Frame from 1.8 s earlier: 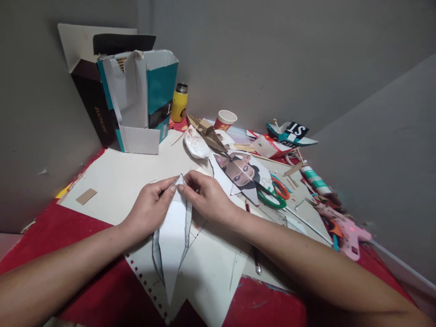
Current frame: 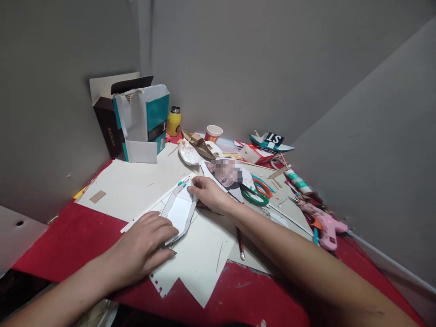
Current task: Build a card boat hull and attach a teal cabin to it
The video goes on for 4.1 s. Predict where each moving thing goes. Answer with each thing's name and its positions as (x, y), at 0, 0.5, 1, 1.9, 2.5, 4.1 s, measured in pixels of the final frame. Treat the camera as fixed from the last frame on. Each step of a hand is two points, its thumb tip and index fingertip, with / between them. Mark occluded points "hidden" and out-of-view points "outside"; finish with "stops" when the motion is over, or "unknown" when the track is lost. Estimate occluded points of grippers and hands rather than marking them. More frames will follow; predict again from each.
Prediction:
white pointed card deck piece: (178, 213) (182, 206) (178, 160) (214, 171) (197, 150) (175, 134)
white card boat hull: (187, 223) (180, 230) (165, 190) stops
green and orange scissors: (255, 193) (255, 193) (255, 193) (255, 193) (252, 183) (311, 143)
left hand: (175, 251)/(181, 240) (174, 219)/(177, 230) (165, 193)/(177, 186) (229, 128)/(224, 153) (209, 108)/(208, 116) (190, 76)/(196, 89)
right hand: (187, 188)/(191, 191) (186, 186)/(191, 193) (214, 152)/(198, 160) (226, 145)/(226, 162) (257, 174)/(254, 172) (310, 151)/(303, 144)

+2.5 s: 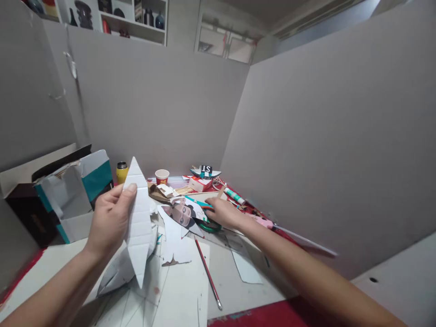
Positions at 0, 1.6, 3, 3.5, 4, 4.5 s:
white pointed card deck piece: (139, 223) (110, 222) (106, 242) (107, 245) (115, 246) (117, 247)
green and orange scissors: (206, 219) (227, 176) (156, 225) (160, 222) stops
left hand: (139, 186)/(143, 188) (111, 175)/(123, 177) (108, 186)/(127, 184) (113, 188)/(133, 187) (122, 190)/(139, 187) (127, 189)/(140, 188)
right hand: (205, 211)/(203, 209) (228, 183)/(223, 177) (138, 251)/(142, 241) (147, 248)/(147, 233) (145, 243)/(149, 237) (147, 238)/(152, 241)

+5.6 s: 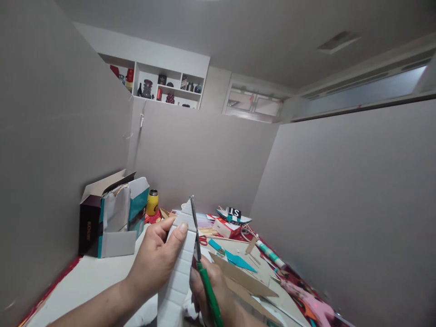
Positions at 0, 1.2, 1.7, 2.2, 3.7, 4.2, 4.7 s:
white pointed card deck piece: (178, 268) (199, 218) (170, 210) (169, 210) (173, 213) (179, 219) (181, 223)
green and orange scissors: (199, 258) (271, 238) (247, 267) (232, 296) (230, 306) (230, 303) (231, 306)
left hand: (191, 224)/(197, 224) (192, 228)/(200, 230) (191, 225)/(191, 234) (197, 232)/(196, 237) (201, 235)/(201, 245) (207, 240)/(207, 254) (207, 241)/(209, 252)
right hand: (184, 265)/(185, 276) (240, 232)/(239, 238) (237, 279)/(232, 282) outside/(220, 308) outside outside/(216, 315) outside/(215, 325)

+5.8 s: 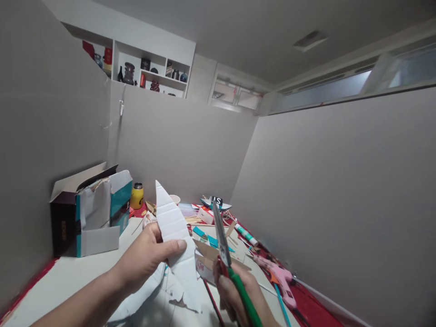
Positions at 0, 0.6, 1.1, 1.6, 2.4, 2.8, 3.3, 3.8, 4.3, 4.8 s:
white pointed card deck piece: (177, 240) (190, 293) (170, 270) (174, 270) (176, 272) (178, 273) (183, 278) (183, 276) (156, 309) (180, 215)
green and orange scissors: (228, 265) (215, 248) (210, 264) (199, 266) (199, 268) (199, 271) (202, 269) (202, 269) (220, 236) (238, 225)
left hand: (190, 244)/(192, 241) (205, 259)/(199, 269) (175, 219)/(176, 223) (176, 220)/(179, 222) (178, 224)/(178, 230) (179, 225)/(179, 232) (185, 232)/(183, 237) (186, 232)/(184, 237) (197, 270)/(190, 284) (192, 244)/(198, 239)
right hand: (217, 275)/(215, 285) (194, 264)/(199, 265) (201, 280)/(201, 276) (190, 284)/(192, 278) (192, 284)/(184, 278) (191, 284)/(183, 285) (189, 282)/(183, 277) (188, 285)/(185, 281) (210, 254)/(207, 264) (211, 232)/(212, 238)

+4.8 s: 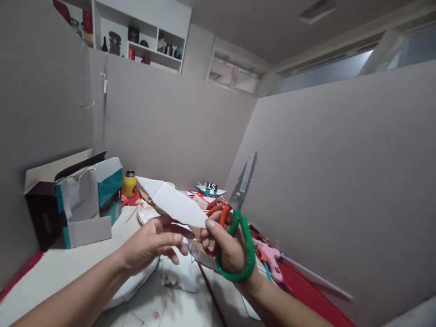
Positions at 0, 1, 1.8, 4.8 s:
white pointed card deck piece: (174, 203) (148, 194) (147, 195) (169, 227)
green and orange scissors: (235, 212) (209, 272) (208, 273) (213, 280)
left hand: (186, 233)/(192, 227) (174, 218)/(173, 226) (176, 216)/(174, 221) (187, 236)/(191, 239)
right hand: (206, 219)/(208, 225) (205, 296)/(195, 281) (201, 294)/(196, 287) (207, 299)/(202, 291)

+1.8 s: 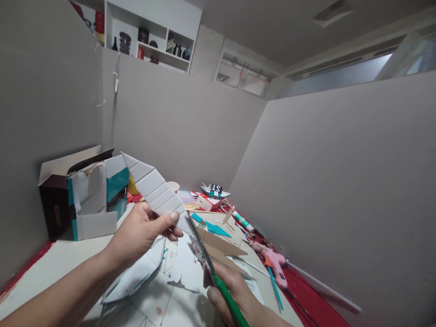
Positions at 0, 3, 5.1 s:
white pointed card deck piece: (155, 192) (177, 225) (188, 250)
green and orange scissors: (213, 272) (218, 280) (213, 276)
left hand: (184, 214)/(181, 219) (196, 234)/(198, 237) (193, 225)/(191, 233)

